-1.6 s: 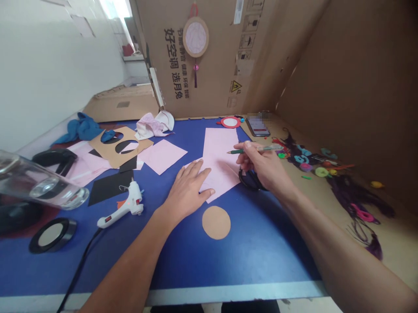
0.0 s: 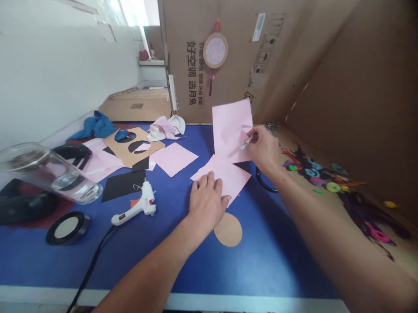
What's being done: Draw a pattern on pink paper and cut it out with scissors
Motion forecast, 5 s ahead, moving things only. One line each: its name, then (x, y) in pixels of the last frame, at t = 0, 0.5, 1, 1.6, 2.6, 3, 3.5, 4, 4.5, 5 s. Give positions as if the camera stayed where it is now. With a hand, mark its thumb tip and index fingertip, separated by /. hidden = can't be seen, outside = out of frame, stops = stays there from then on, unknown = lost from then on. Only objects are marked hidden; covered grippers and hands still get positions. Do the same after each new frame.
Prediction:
clear mechanical pencil with green grip: (248, 143) (189, 132) (227, 129) (259, 170) (269, 165) (272, 165) (266, 168) (263, 170) (251, 176) (248, 177)
large pink paper sheet: (233, 131) (177, 125) (111, 153) stops
small pink paper square: (221, 178) (215, 184) (220, 181) (227, 182) stops
left hand: (227, 195)/(221, 182) (227, 196)/(221, 186) (214, 189)/(214, 175) (220, 194)/(219, 176) (217, 192)/(221, 176) stops
right hand: (251, 141)/(247, 136) (195, 132)/(191, 127) (211, 123)/(210, 135) (239, 170)/(242, 176) (250, 166)/(255, 171) (253, 166)/(256, 170) (248, 169)/(252, 174) (243, 171)/(250, 176) (233, 179)/(237, 183) (230, 180)/(233, 185)

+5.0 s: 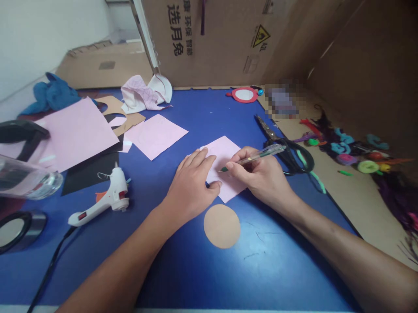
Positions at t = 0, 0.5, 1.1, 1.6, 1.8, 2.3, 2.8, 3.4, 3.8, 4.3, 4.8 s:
right hand: (225, 163)/(230, 169) (225, 165)/(228, 170) (225, 164)/(229, 170) (226, 163)/(228, 170) (226, 164)/(230, 169) (233, 158)/(238, 165) (227, 163)/(231, 168) (228, 162)/(232, 168) (230, 161)/(236, 167) stops

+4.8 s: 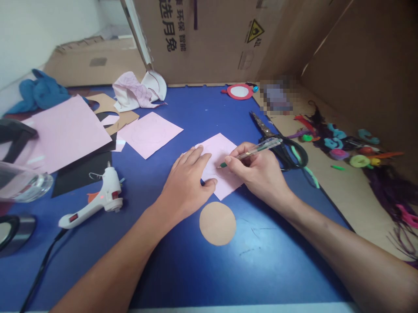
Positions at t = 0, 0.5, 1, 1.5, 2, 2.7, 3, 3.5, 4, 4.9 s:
clear mechanical pencil with green grip: (250, 153) (251, 153) (250, 152) (251, 153) (251, 152) (242, 157) (240, 158) (240, 158) (240, 157) (251, 153)
right hand: (226, 158)/(230, 165) (227, 157)/(232, 164) (227, 158)/(232, 164) (229, 157)/(234, 164) (228, 158)/(233, 165) (216, 162)/(222, 166) (214, 162)/(220, 166) (215, 161)/(221, 166) (217, 162)/(222, 167) (223, 155)/(229, 163)

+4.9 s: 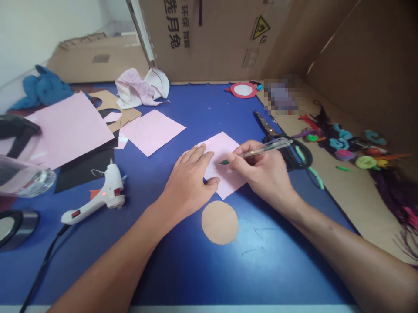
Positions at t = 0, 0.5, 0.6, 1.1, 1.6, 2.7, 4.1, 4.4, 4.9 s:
clear mechanical pencil with green grip: (255, 152) (299, 131) (311, 126) (281, 140) (262, 150) (321, 122) (248, 139) (231, 140) (228, 143)
left hand: (210, 177)/(214, 156) (213, 177)/(212, 155) (213, 177)/(213, 155) (218, 178)/(216, 154) (216, 179)/(212, 153) (191, 158)/(195, 137) (196, 168)/(198, 146) stops
right hand: (226, 154)/(232, 162) (267, 125)/(268, 135) (278, 118)/(278, 130) (252, 141)/(258, 147) (241, 158)/(246, 161) (285, 117)/(293, 127) (226, 143)/(233, 153) (212, 144)/(217, 151) (211, 147)/(216, 153)

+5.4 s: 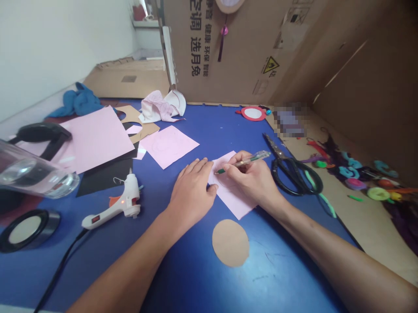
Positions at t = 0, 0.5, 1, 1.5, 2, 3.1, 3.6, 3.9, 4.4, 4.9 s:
clear mechanical pencil with green grip: (242, 163) (242, 163) (246, 161) (243, 163) (244, 160) (242, 162) (243, 161) (247, 160) (291, 146) (329, 160)
left hand: (211, 184)/(214, 163) (210, 184)/(213, 163) (210, 184)/(213, 163) (210, 184)/(213, 163) (210, 183)/(212, 162) (209, 184)/(211, 162) (209, 183)/(212, 162) (209, 183)/(212, 162) (202, 176)/(207, 156) (202, 177)/(207, 157)
right hand: (224, 165)/(227, 172) (224, 165)/(229, 172) (228, 162)/(232, 170) (225, 165)/(230, 170) (227, 162)/(231, 169) (225, 164)/(230, 169) (227, 163)/(231, 169) (231, 161)/(234, 167) (264, 140)/(270, 147) (294, 152)/(300, 160)

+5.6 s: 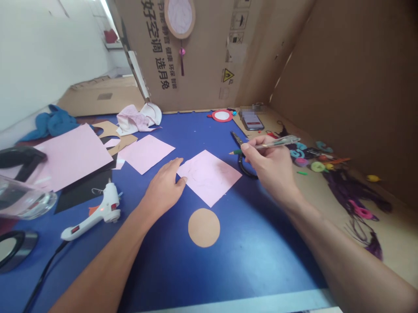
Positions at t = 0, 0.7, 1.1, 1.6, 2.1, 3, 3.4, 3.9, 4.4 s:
clear mechanical pencil with green grip: (263, 146) (245, 156) (261, 146) (256, 148) (257, 147) (242, 158) (242, 158) (241, 160) (239, 160)
small pink paper square: (209, 177) (209, 177) (206, 175) (204, 174) (203, 177) (201, 175) stops
left hand: (181, 175)/(182, 159) (203, 185)/(195, 163) (197, 184)/(192, 164) (202, 189)/(195, 165) (198, 191)/(194, 164) (199, 190)/(198, 164) stops
right hand: (241, 143)/(248, 152) (228, 159)/(235, 164) (242, 149)/(250, 153) (239, 150)/(245, 153) (239, 146)/(244, 152) (222, 162)/(228, 166) (220, 163)/(229, 167) (224, 167)/(229, 170) (223, 169)/(228, 173)

